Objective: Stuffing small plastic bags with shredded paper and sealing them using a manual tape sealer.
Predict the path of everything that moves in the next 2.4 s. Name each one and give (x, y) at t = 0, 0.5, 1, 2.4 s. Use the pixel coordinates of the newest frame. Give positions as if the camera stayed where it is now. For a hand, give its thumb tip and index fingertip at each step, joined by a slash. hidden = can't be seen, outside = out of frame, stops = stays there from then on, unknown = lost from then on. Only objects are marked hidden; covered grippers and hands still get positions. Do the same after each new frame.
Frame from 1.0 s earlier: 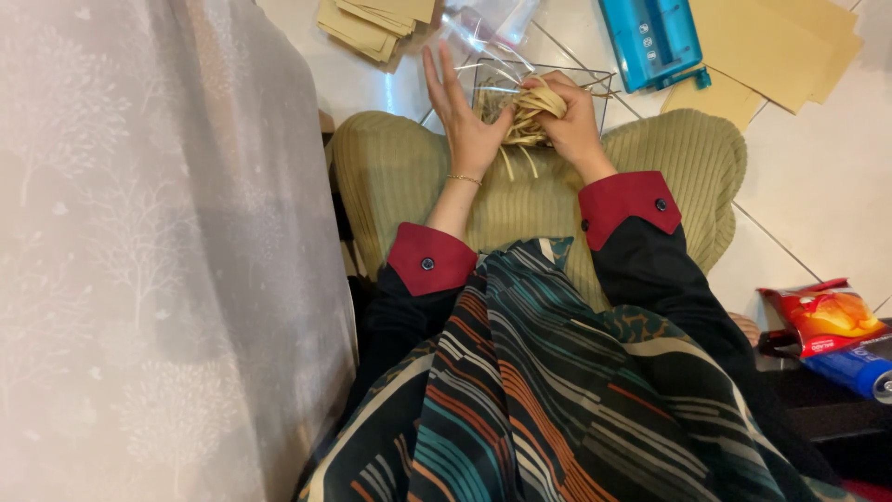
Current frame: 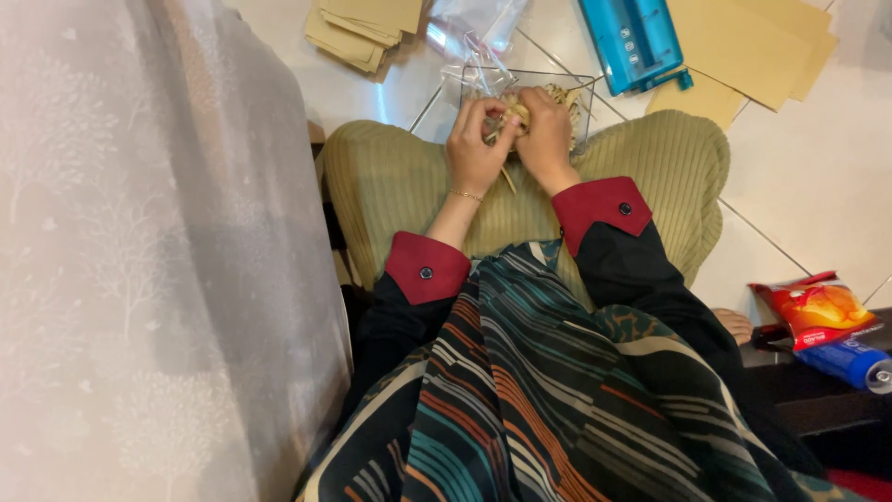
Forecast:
small clear plastic bag: (477, 75) (454, 80) (459, 72) (474, 77)
left hand: (509, 115)/(502, 112) (494, 108)/(484, 111) (498, 107)/(451, 93) (510, 106)/(488, 80)
right hand: (515, 116)/(503, 94) (504, 114)/(510, 92) (506, 113)/(508, 97) (516, 103)/(528, 100)

